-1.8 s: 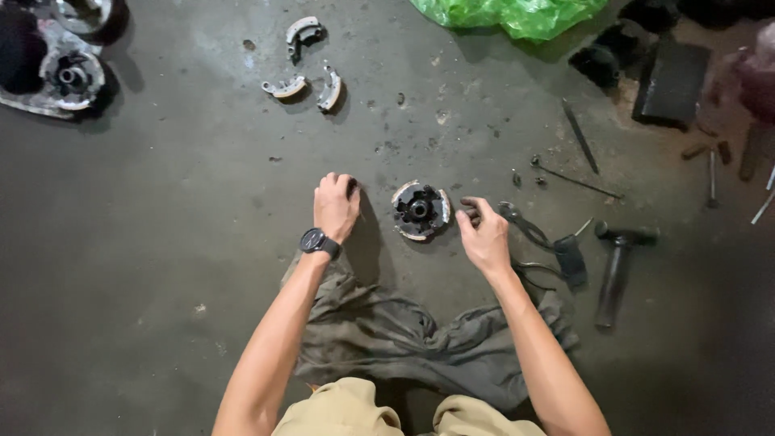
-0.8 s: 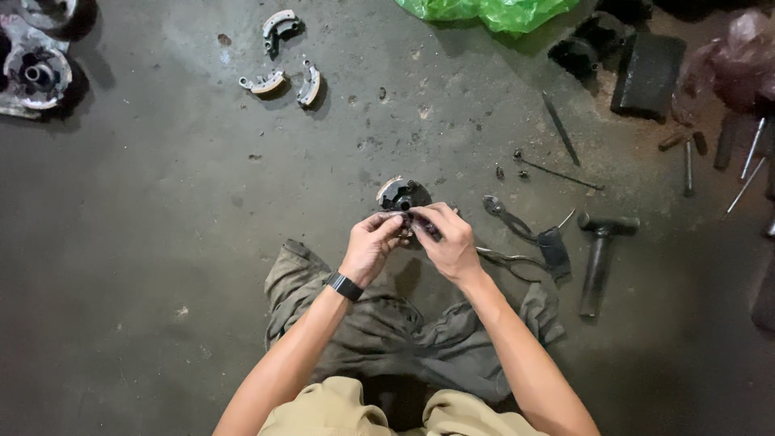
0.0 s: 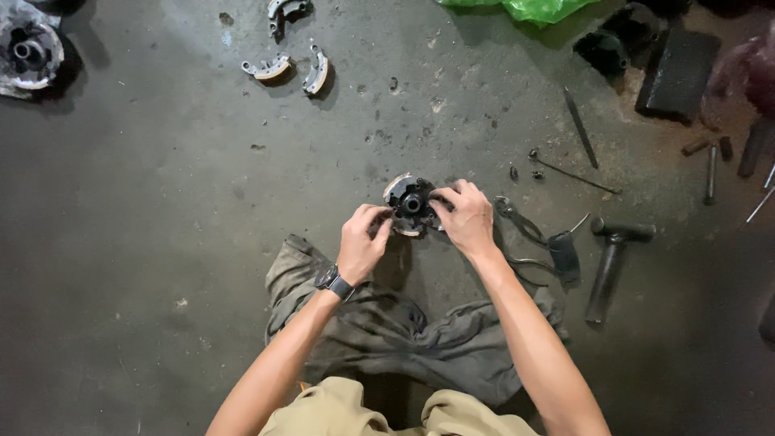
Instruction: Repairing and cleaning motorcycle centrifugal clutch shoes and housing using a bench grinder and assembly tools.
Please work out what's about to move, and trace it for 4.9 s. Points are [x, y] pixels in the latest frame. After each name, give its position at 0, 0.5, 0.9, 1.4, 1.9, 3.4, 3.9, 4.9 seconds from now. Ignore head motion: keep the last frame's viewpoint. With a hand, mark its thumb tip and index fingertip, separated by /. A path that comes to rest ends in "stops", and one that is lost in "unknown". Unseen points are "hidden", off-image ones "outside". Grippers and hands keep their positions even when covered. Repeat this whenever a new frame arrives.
slip-joint pliers: [518, 219] [518, 219] [518, 219] [518, 219] [518, 219] [518, 219] [518, 219] [449, 217]
left hand: [389, 220]/[387, 209] [396, 225]/[394, 204] [412, 235]/[400, 176] [414, 236]/[400, 178] [413, 234]/[400, 177] [411, 234]/[400, 179] [417, 236]/[397, 182] [425, 238]/[393, 186]
right hand: [432, 203]/[436, 194] [436, 205]/[438, 198] [435, 203]/[439, 198] [445, 195]/[448, 189] [435, 199]/[436, 193] [432, 204]/[435, 198] [470, 206]/[486, 179] [446, 221]/[457, 226]

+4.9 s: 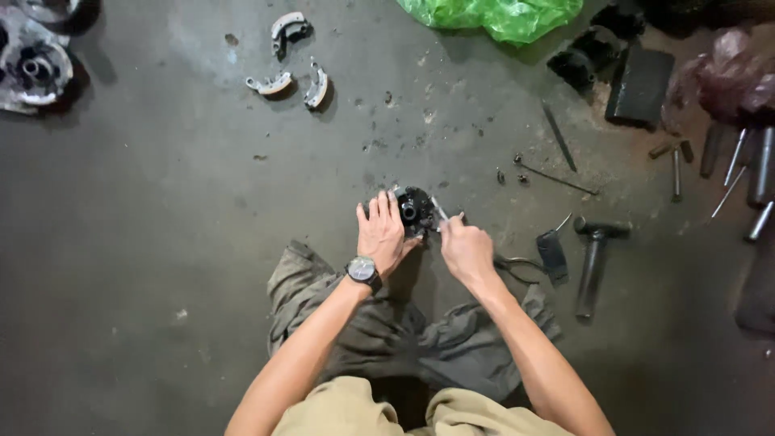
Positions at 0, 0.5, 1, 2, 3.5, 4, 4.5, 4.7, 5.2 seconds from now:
slip-joint pliers: [444, 218] [461, 198] [476, 204] [514, 235] [514, 235] [514, 235] [511, 230] [504, 218] [441, 218]
left hand: [421, 241]/[390, 192] [420, 240]/[390, 192] [421, 243]/[392, 194] [405, 242]/[392, 185] [404, 236]/[392, 185] stops
right hand: [441, 224]/[451, 228] [457, 213]/[463, 220] [474, 219]/[474, 216] [425, 209]/[426, 199] [426, 214]/[427, 206] [434, 216]/[427, 208] [506, 235]/[521, 226] [492, 221]/[506, 208] [447, 224]/[454, 223]

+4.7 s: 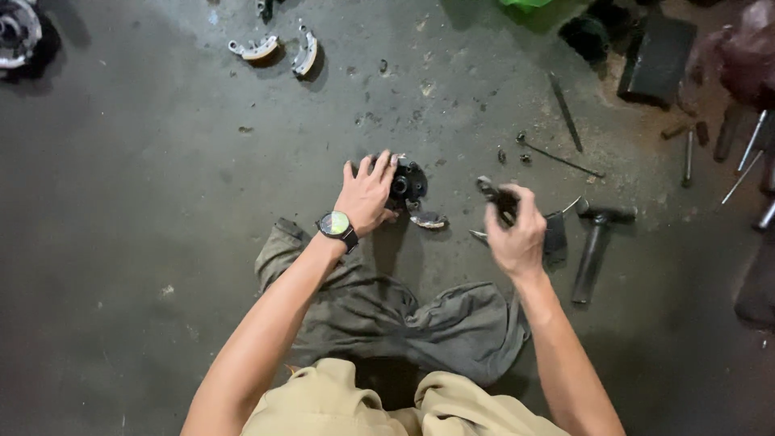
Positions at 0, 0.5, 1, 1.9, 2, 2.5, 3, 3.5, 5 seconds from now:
slip-joint pliers: [499, 199] [434, 198] [442, 185] [434, 199] [435, 191] [434, 196] [446, 188] [435, 219] [442, 188]
left hand: [392, 218]/[392, 157] [392, 217]/[392, 157] [390, 217]/[393, 158] [393, 216]/[392, 157] [393, 215]/[392, 157] [391, 216]/[393, 159] [390, 220]/[393, 160] [409, 224]/[382, 173] [395, 220]/[399, 160]
right hand: [487, 201]/[502, 188] [440, 204]/[447, 203] [440, 202]/[447, 206] [437, 205]/[450, 211] [437, 210]/[448, 217] [438, 210]/[450, 213] [448, 207]/[459, 212] [446, 214]/[428, 220] [437, 186]/[461, 187]

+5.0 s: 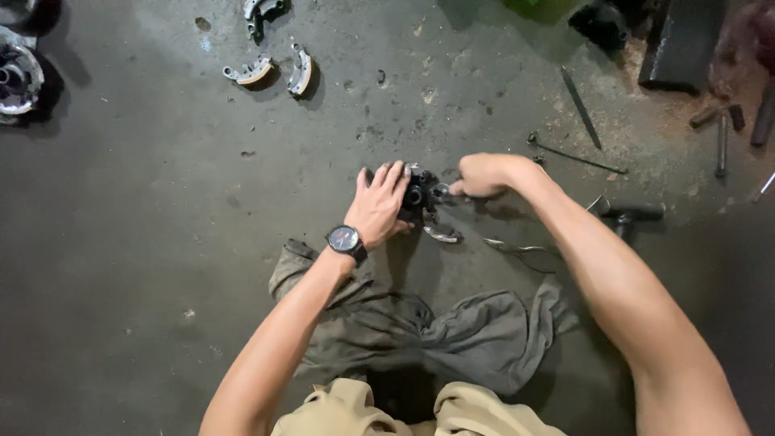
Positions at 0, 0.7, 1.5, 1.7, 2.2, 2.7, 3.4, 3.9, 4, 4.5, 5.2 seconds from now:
slip-joint pliers: [453, 193] [440, 198] [458, 197] [501, 193] [515, 224] stops
small dark clutch spring: [538, 159] [538, 159] [538, 159] [538, 159] [538, 159] [538, 159] [534, 164] [438, 255] [439, 254] [436, 243] [418, 204]
left hand: [406, 230]/[406, 170] [418, 230]/[393, 172] [419, 229]/[393, 172] [418, 231]/[394, 173] [413, 231]/[391, 174] [411, 230]/[438, 179] [421, 211]/[422, 184] [429, 258]/[431, 251] [431, 260]/[431, 252] [425, 248]/[431, 233] [421, 207]/[416, 205]
right hand: [448, 192]/[473, 190] [444, 209]/[456, 215] [463, 201]/[475, 210] [504, 207]/[514, 217] [498, 175]/[522, 160] [479, 209]/[481, 198] [523, 171]/[529, 164] [441, 258]/[438, 251] [443, 251]/[439, 246] [447, 238]/[442, 238] [467, 232]/[462, 235]

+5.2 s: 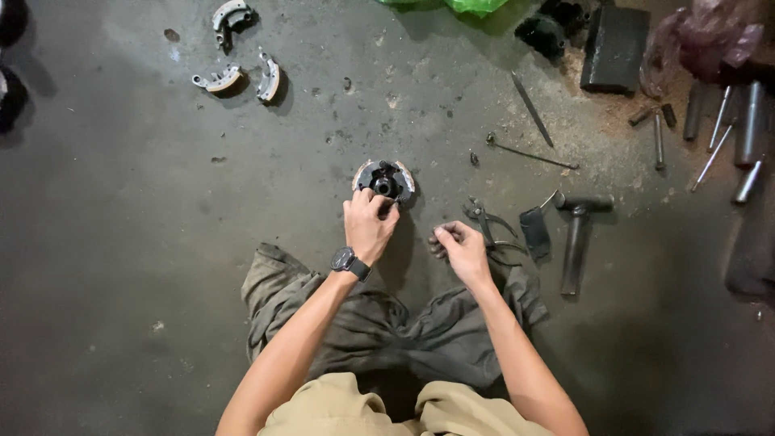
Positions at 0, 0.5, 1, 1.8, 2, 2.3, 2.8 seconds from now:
slip-joint pliers: [483, 218] [483, 218] [484, 212] [476, 210] [473, 210] [435, 205] [404, 214]
right hand: [440, 230]/[435, 233] [432, 215]/[428, 219] [484, 202]/[492, 195] [466, 211]/[479, 202] [466, 214]/[479, 204] [429, 210]/[436, 201] [406, 220]/[415, 222]

